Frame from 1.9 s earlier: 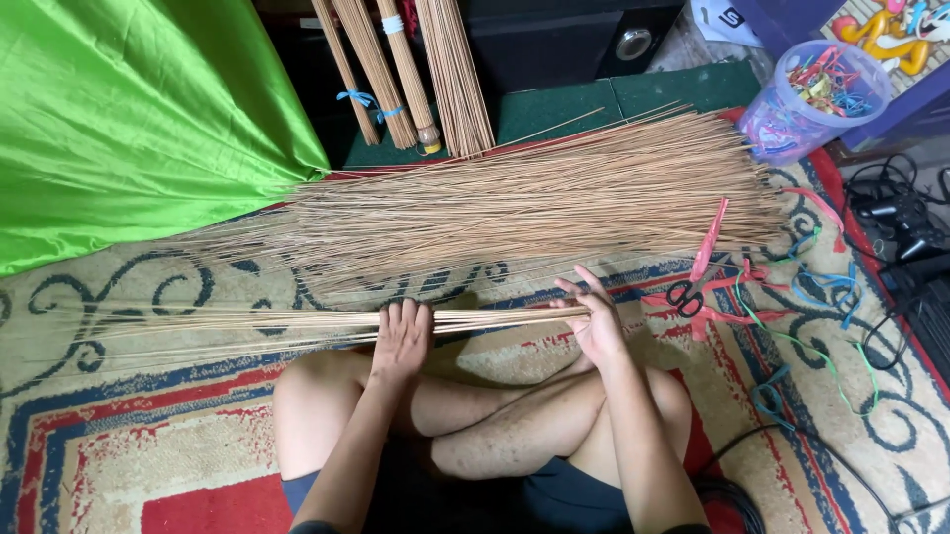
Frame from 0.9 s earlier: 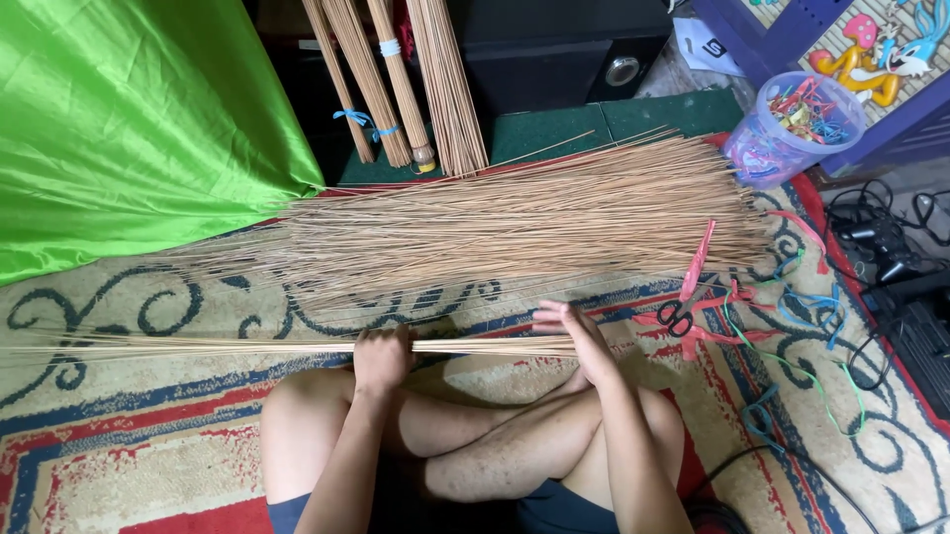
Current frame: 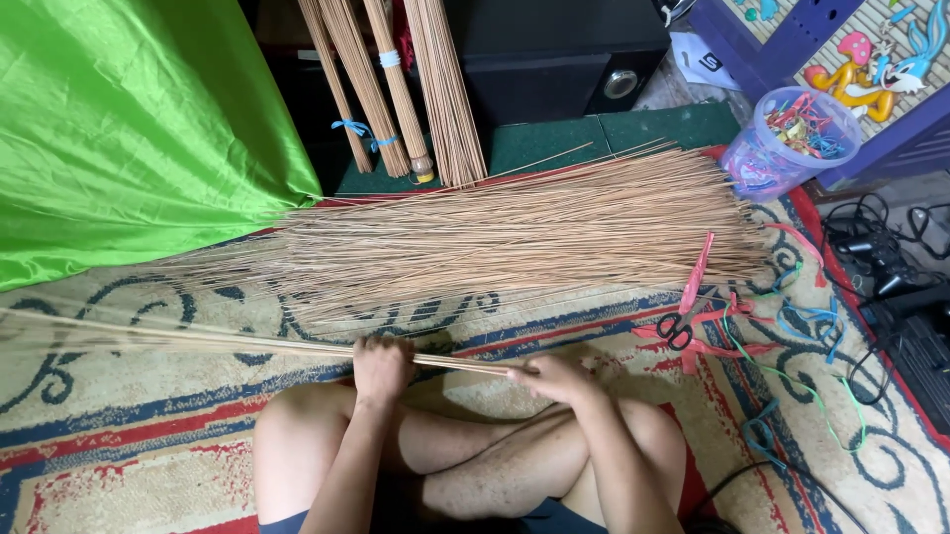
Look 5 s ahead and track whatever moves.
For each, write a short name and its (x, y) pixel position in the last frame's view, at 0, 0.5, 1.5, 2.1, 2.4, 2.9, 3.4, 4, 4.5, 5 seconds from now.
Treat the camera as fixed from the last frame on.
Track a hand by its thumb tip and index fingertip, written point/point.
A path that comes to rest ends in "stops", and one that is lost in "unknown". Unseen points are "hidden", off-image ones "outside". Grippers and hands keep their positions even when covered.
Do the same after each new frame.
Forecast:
small bundle of thin palm sticks: (289, 347) (299, 363) (288, 350) (288, 364) stops
single thin palm stick: hidden hidden hidden hidden hidden hidden (315, 328) (442, 371) (297, 363) (287, 362)
left hand: (408, 356)/(406, 355) (411, 361)/(403, 362) (429, 359)/(421, 354) (452, 378)/(436, 354) (439, 357)/(426, 342) (424, 341)/(424, 337) (413, 340)/(412, 330) (437, 375)/(426, 379) (408, 364)/(391, 366) (420, 366)/(410, 365)
right hand: (505, 369)/(524, 382) (536, 317)/(535, 309) (507, 361)/(518, 354) (518, 378)/(518, 356) (508, 374)/(518, 356) (506, 361)/(518, 344) (519, 347)/(518, 341) (491, 382)/(488, 379) (520, 379)/(511, 366) (528, 371)/(528, 373)

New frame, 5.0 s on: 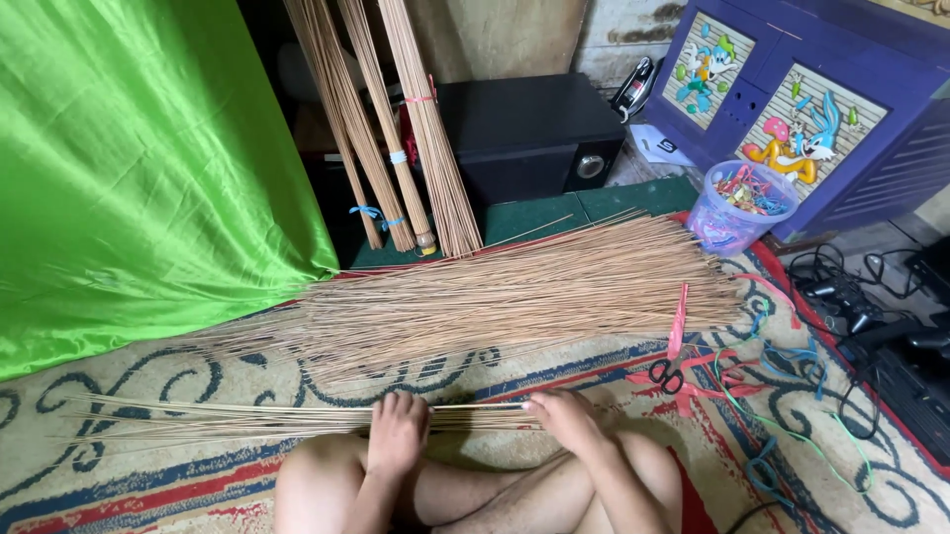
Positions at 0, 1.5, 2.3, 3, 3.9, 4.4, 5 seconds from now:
single thin palm stick: (309, 409) (435, 390) (484, 392) (510, 389) (528, 399) (400, 380) (425, 385)
left hand: (428, 412)/(419, 412) (423, 398)/(418, 401) (419, 403)/(418, 404) (411, 400)/(413, 406) (436, 398)/(429, 402) (410, 384)/(404, 392) (417, 388)/(406, 390)
right hand: (527, 410)/(528, 413) (521, 396)/(524, 404) (507, 397)/(509, 406) (521, 394)/(518, 399) (507, 402)/(504, 402) (523, 381)/(526, 382) (509, 389)/(517, 406)

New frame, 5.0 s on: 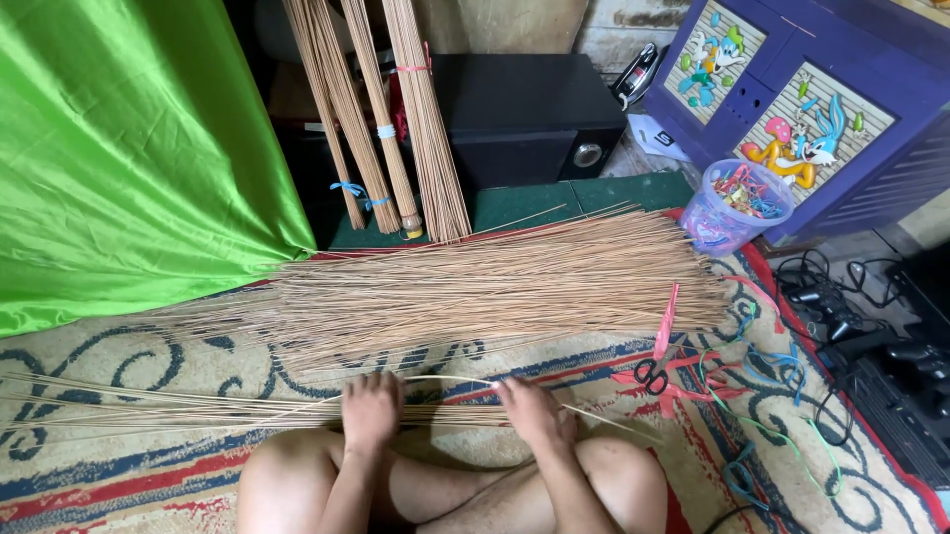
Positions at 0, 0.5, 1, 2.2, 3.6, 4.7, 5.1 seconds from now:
single thin palm stick: (408, 378) (351, 388) (316, 384) (300, 395) (282, 395) hidden hidden
left hand: (399, 381)/(388, 383) (434, 404)/(424, 405) (426, 395)/(413, 395) (409, 389)/(401, 386) (385, 394)/(377, 397) (408, 419)/(406, 407) (421, 397)/(404, 378)
right hand: (497, 386)/(503, 404) (475, 411)/(480, 426) (484, 403)/(490, 420) (497, 395)/(494, 392) (513, 410)/(510, 410) (512, 424)/(505, 404) (498, 430)/(500, 404)

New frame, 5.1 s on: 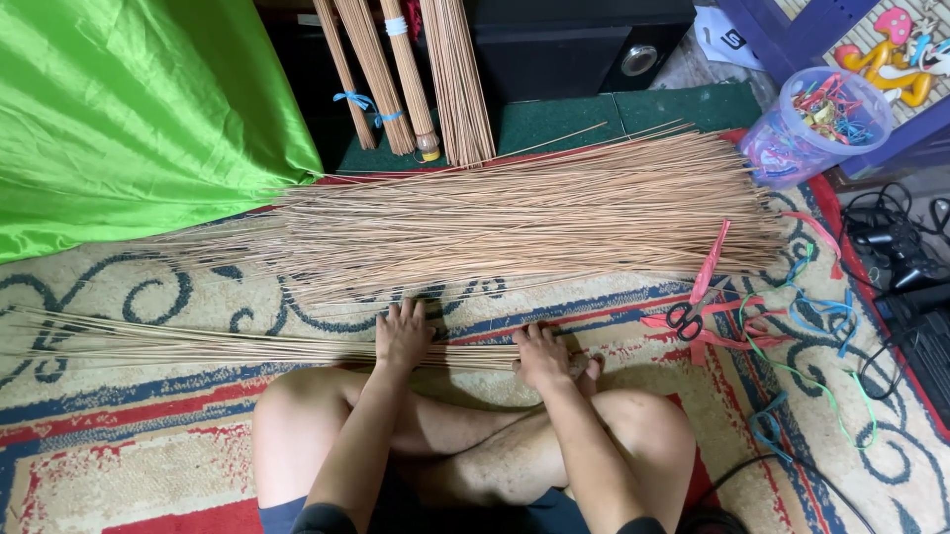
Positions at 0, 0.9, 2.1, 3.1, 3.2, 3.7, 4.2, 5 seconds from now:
single thin palm stick: hidden (308, 316) (342, 350) (326, 350) (328, 346) (353, 344) (421, 334) (476, 347)
left hand: (435, 333)/(418, 312) (404, 323)/(403, 321) (429, 355)/(421, 349) (431, 352)/(431, 348) (432, 347)/(428, 341) (430, 342)/(420, 340) (423, 336)/(413, 341) (431, 347)/(426, 347)
right hand: (515, 367)/(517, 341) (513, 327)/(510, 322) (525, 358)/(531, 362) (504, 365)/(530, 380) (520, 352)/(537, 369) (526, 350)/(527, 358) (538, 342)/(538, 352) (520, 353)/(525, 372)

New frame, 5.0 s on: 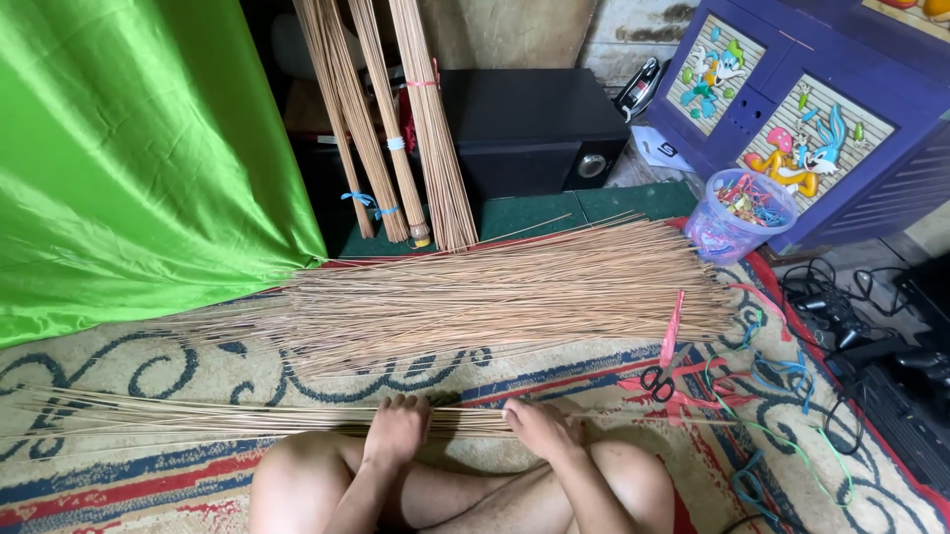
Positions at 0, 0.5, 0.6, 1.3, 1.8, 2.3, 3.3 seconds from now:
single thin palm stick: (468, 409) (495, 392) (493, 404) (542, 414) (571, 401) (650, 426) (486, 399)
left hand: (425, 412)/(420, 413) (412, 404)/(407, 408) (414, 411)/(417, 408) (418, 418)/(420, 419) (425, 404)/(417, 407) (424, 404)/(416, 406) (414, 399)/(403, 403)
right hand: (507, 411)/(513, 430) (526, 396)/(526, 402) (512, 408)/(512, 413) (504, 411)/(510, 421) (517, 398)/(517, 395) (510, 405)/(512, 406) (518, 404)/(514, 409)

